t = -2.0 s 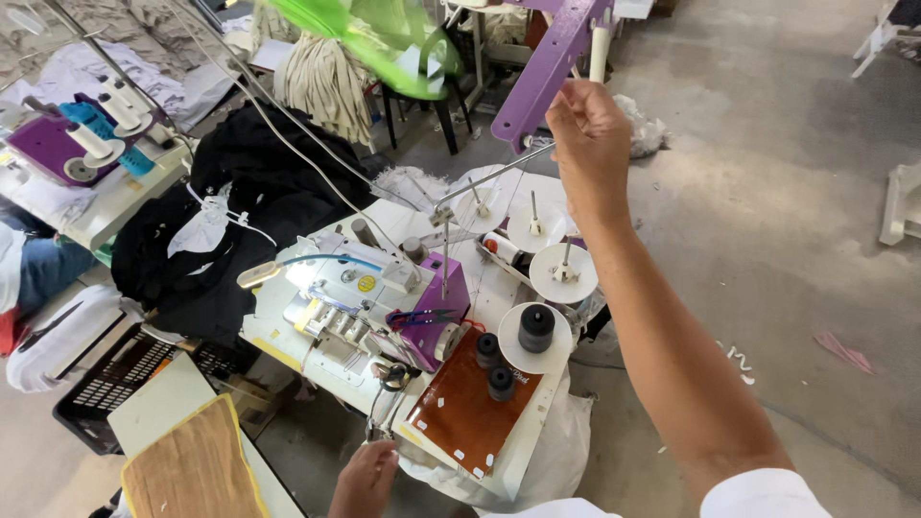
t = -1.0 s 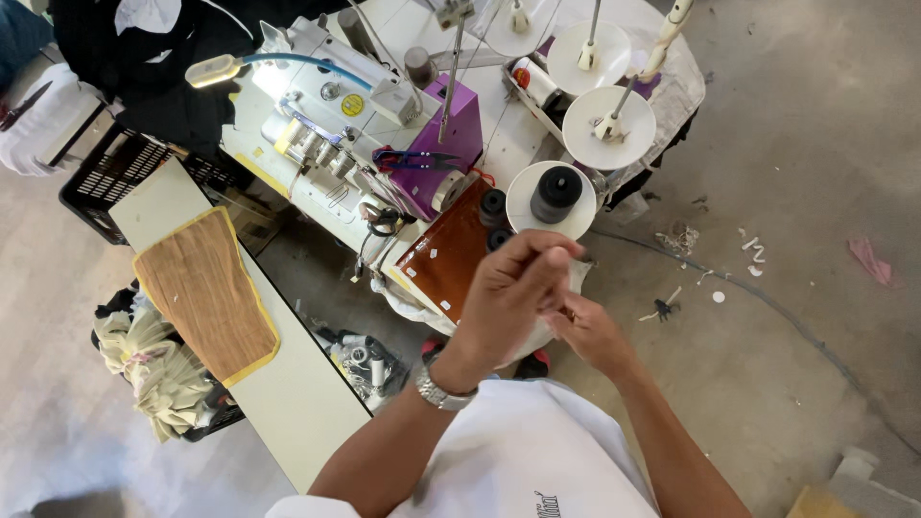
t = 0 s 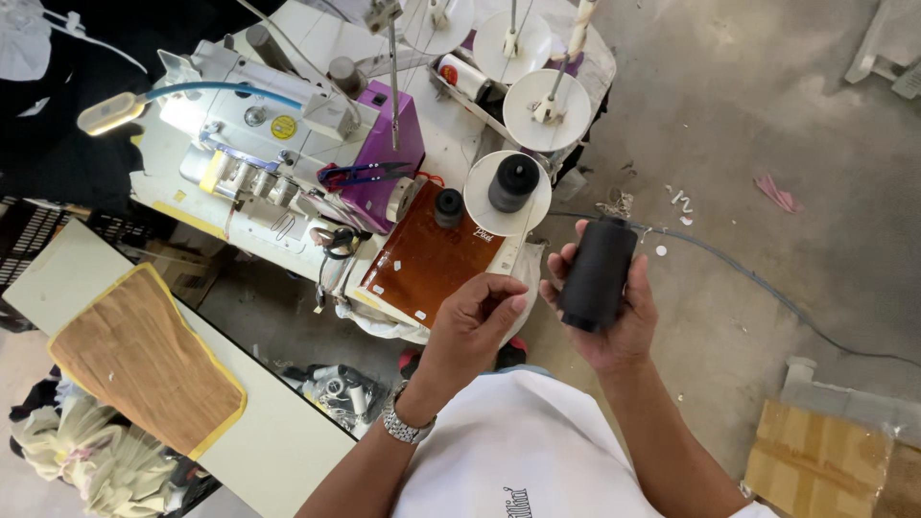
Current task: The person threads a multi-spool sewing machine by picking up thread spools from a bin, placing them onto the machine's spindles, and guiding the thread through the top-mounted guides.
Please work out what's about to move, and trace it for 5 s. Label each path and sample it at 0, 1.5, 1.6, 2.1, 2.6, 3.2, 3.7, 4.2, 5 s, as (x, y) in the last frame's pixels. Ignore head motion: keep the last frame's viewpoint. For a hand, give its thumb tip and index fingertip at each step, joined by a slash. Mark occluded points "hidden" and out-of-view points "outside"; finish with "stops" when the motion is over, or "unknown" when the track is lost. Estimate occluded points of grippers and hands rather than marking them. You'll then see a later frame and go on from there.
black thread cone: (597, 273) (543, 300) (539, 299) (533, 292) (537, 292) (615, 184) (550, 73) (555, 88) (555, 88)
left hand: (520, 299)/(525, 291) (512, 283)/(518, 270) (509, 282)/(512, 269) (512, 288)/(521, 283) (506, 283)/(511, 288) (480, 366)/(487, 368) (531, 284)/(554, 292) (513, 294)/(536, 304) (482, 270)/(495, 257)
right hand: (646, 257)/(583, 223) (588, 286)/(538, 246) (550, 311)/(548, 233) (523, 310)/(544, 225) (523, 314)/(539, 228) (597, 198)/(618, 150) (532, 83)/(566, 40) (549, 119)/(544, 105) (586, 206)/(565, 204)

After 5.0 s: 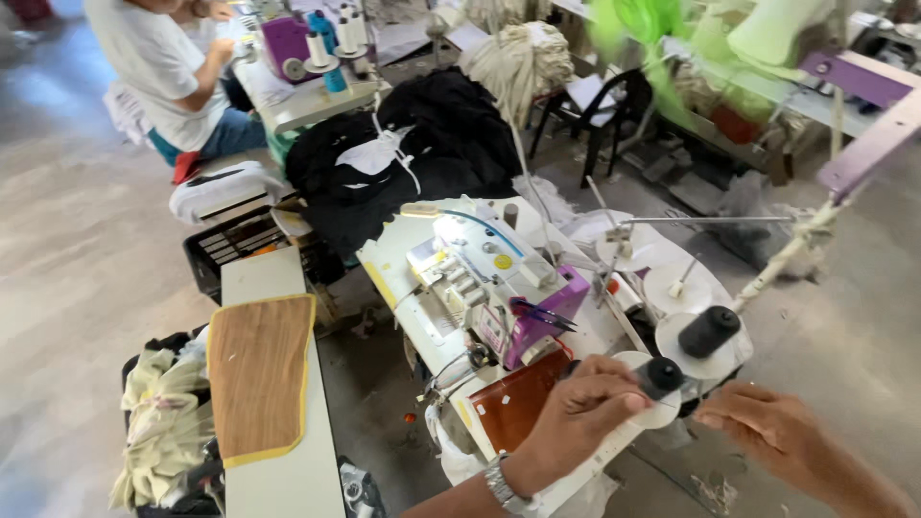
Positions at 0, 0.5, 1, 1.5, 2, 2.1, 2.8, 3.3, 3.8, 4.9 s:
black thread cone: hidden hidden hidden hidden hidden hidden (600, 386) (604, 409) (572, 454) (537, 431)
left hand: (642, 398)/(652, 397) (705, 402)/(721, 395) (692, 369)/(706, 381) (652, 444)/(657, 414) (713, 424)/(719, 415) (683, 433)/(694, 446) (457, 487)/(458, 489) (443, 470)/(446, 471) (552, 468)/(559, 431) (499, 429)/(509, 412)
right hand: (713, 420)/(693, 411) (731, 410)/(719, 383) (732, 410)/(720, 400) (751, 409)/(740, 413) (738, 408)/(731, 404) (751, 408)/(742, 397) (608, 419)/(628, 406) (625, 403)/(638, 389) (604, 485)/(619, 458) (578, 450)/(548, 426)

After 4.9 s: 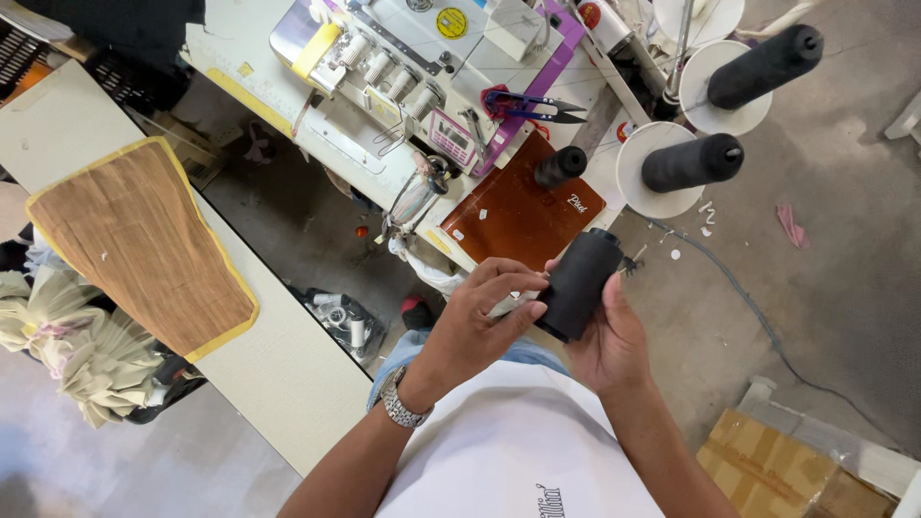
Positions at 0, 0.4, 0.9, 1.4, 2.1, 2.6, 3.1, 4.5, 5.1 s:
black thread cone: (578, 283) (574, 278) (582, 279) (586, 288) (587, 299) (576, 298) (579, 320) (558, 297) (554, 299)
left hand: (540, 307)/(547, 281) (552, 323)/(545, 274) (543, 310)/(542, 294) (558, 334)/(557, 302) (532, 313)/(532, 299) (543, 323)/(553, 314) (534, 295)/(543, 279) (527, 315)/(524, 321) (526, 320)/(530, 310)
right hand: (619, 279)/(570, 253) (614, 269)/(570, 250) (607, 286)/(586, 258) (634, 282)/(567, 264) (618, 278)/(560, 251) (621, 277)/(559, 252) (613, 289)/(543, 289) (587, 280)/(567, 251) (589, 276)/(538, 271)

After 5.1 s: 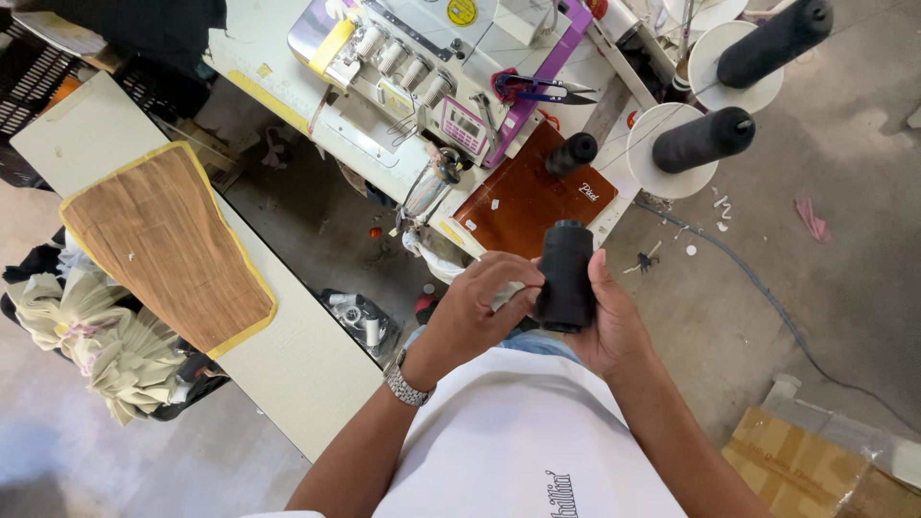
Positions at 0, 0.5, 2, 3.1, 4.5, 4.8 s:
black thread cone: (566, 275) (561, 274) (563, 285) (684, 289) outside outside
left hand: (538, 292)/(541, 282) (536, 293)/(534, 294) (519, 297)/(522, 294) (489, 319)/(491, 334) (677, 208)/(683, 220) (669, 207)/(676, 218)
right hand: (600, 251)/(549, 249) (576, 257)/(569, 230) (600, 256)/(547, 252) (652, 303)/(676, 243) outside outside

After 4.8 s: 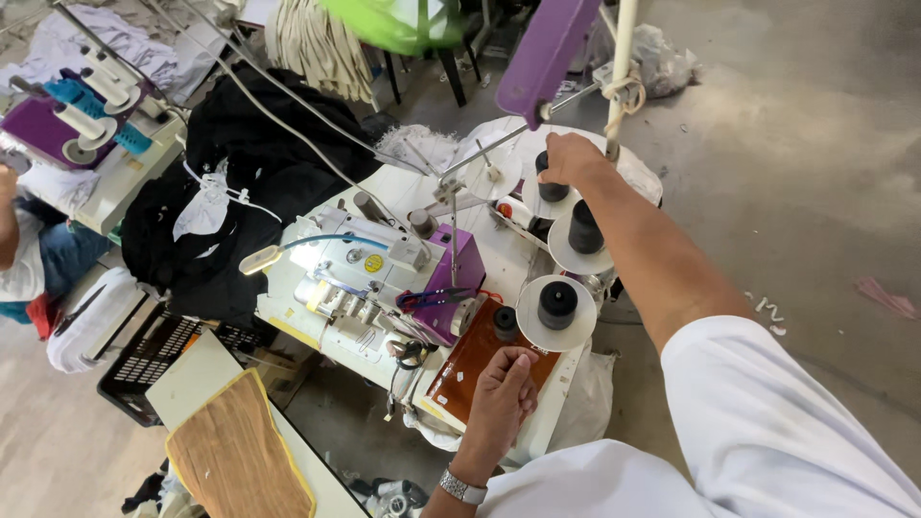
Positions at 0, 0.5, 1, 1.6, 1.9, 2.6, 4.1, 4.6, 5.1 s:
left hand: (525, 356)/(534, 363) (528, 358)/(538, 366) (530, 363)/(539, 370) (531, 362)/(540, 371) (532, 366)/(542, 376) (566, 372)/(574, 382) (528, 327)/(543, 336) (563, 286)/(575, 293) (550, 275)/(561, 279)
right hand: (538, 179)/(554, 149) (539, 180)/(554, 153) (532, 162)/(541, 128) (508, 162)/(508, 169) (605, 161)/(606, 161) (797, 295)/(783, 283) (569, 298)/(572, 301) (581, 281)/(571, 282) (593, 277)/(584, 269)

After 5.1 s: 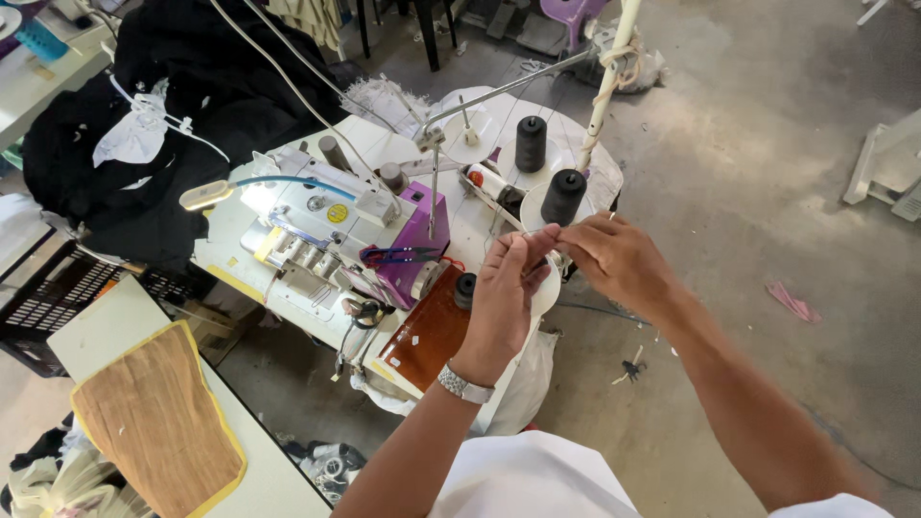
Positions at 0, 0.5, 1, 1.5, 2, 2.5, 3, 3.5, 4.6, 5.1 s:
black thread cone: (465, 291) (465, 291) (465, 291) (465, 291) (465, 291) hidden hidden hidden (444, 320) (444, 319)
blue thread snips: (401, 255) (401, 255) (401, 255) (401, 255) (401, 255) (393, 253) (408, 264) (412, 273) (368, 245) (368, 245)
left hand: (523, 238)/(532, 242) (536, 329)/(523, 303) (541, 296)/(530, 262) (569, 346)/(567, 355) (429, 387)/(436, 393) (402, 260)/(388, 235) (390, 252)/(399, 251) (334, 225)/(345, 234) (378, 318)/(389, 321) (391, 316)/(400, 317)
right hand: (562, 244)/(555, 236) (575, 233)/(574, 236) (575, 237)/(576, 242) (617, 211)/(615, 214) (502, 363)/(490, 365) (438, 255)/(434, 266) (444, 265)/(435, 275) (461, 264)/(451, 279) (470, 316)/(478, 298) (499, 308)/(443, 277)

